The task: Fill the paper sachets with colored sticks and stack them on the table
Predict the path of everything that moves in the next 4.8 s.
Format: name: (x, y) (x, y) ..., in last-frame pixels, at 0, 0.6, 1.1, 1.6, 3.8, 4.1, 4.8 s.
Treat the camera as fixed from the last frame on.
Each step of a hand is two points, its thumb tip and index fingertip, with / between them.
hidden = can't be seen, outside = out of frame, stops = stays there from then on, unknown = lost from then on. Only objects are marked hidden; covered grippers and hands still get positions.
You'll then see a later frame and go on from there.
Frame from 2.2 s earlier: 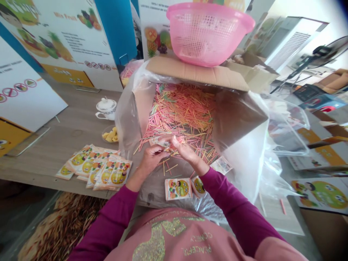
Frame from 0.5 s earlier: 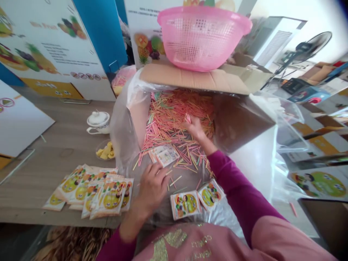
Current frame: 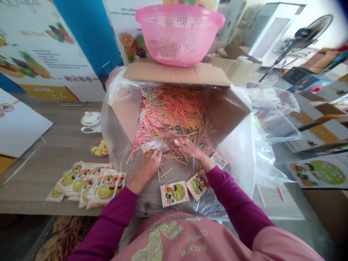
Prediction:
fruit-print paper sachet: hidden hidden (154, 154) (154, 155) (115, 185) stops
bunch of colored sticks: (183, 123) (193, 135) (177, 143) hidden hidden hidden hidden
bunch of colored sticks: hidden hidden hidden hidden hidden (176, 124) (184, 138)
left hand: (157, 158)/(160, 157) (156, 155)/(159, 156) (153, 153)/(155, 157) (156, 155)/(156, 159) (113, 184)/(114, 174) (158, 161)/(159, 160) (155, 155)/(157, 155)

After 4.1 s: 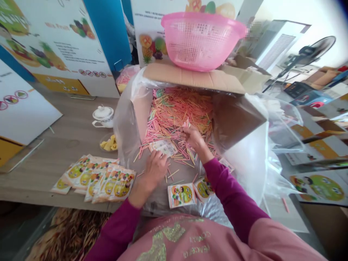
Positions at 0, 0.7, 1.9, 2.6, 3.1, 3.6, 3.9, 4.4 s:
fruit-print paper sachet: hidden hidden hidden hidden hidden (158, 153) (163, 152) (169, 153)
bunch of colored sticks: (186, 126) (193, 141) hidden (192, 137) (190, 136) (183, 141) (183, 142) (188, 144)
left hand: (166, 162)/(166, 160) (162, 155)/(164, 155) (160, 156)/(163, 159) (160, 155)/(160, 161) (158, 156)/(159, 161) (159, 154)/(157, 157) (164, 152)/(162, 156) (173, 156)/(169, 157)
right hand: (180, 127)/(184, 127) (186, 140)/(188, 146) unknown

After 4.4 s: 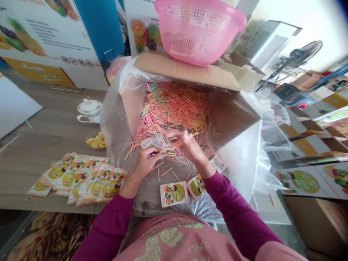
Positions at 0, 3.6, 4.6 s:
fruit-print paper sachet: (162, 151) (112, 183) (112, 183)
bunch of colored sticks: hidden (191, 145) (183, 145)
left hand: (166, 154)/(162, 155) (158, 151)/(159, 152) (153, 150)/(156, 151)
right hand: (183, 131)/(163, 139) (185, 140)/(181, 148) (174, 144)/(169, 139)

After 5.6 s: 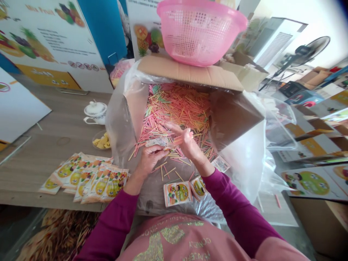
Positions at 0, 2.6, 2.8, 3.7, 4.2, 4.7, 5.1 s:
fruit-print paper sachet: (164, 148) (124, 179) stops
bunch of colored sticks: hidden hidden (174, 123) (195, 128) (191, 135) (186, 138) (180, 141)
left hand: (170, 151)/(167, 150) (160, 154)/(161, 153) (160, 153)/(162, 154) (157, 152)/(161, 152) (157, 153)/(160, 155) (157, 153)/(159, 156) (169, 157)/(161, 157)

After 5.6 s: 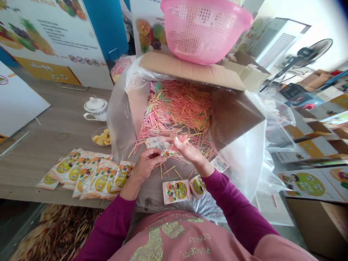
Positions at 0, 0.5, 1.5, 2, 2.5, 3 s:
fruit-print paper sachet: (165, 153) (164, 153) (124, 165) (124, 167) (124, 170) (124, 172)
bunch of colored sticks: (179, 144) (169, 148) hidden hidden hidden hidden
left hand: (168, 158)/(162, 155) (168, 157)/(166, 152) (126, 173)/(132, 163) (137, 172)/(143, 166) (136, 171)/(143, 167) (140, 180)/(147, 177)
right hand: (173, 140)/(156, 143) (171, 140)/(161, 129) unknown

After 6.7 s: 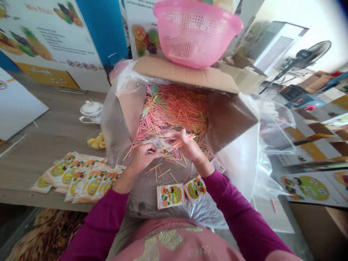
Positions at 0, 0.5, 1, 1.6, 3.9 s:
fruit-print paper sachet: (161, 149) (157, 147) (161, 148) (160, 148) (119, 179)
bunch of colored sticks: (180, 142) (176, 128) (189, 132) (173, 142) hidden
left hand: (163, 153)/(156, 155) (158, 153)/(151, 156) (161, 153)/(156, 154) (167, 154)/(164, 153) (153, 154)/(156, 153)
right hand: (182, 126)/(159, 138) (168, 125)/(166, 122) (187, 119)/(169, 129) (164, 138)/(152, 142) unknown

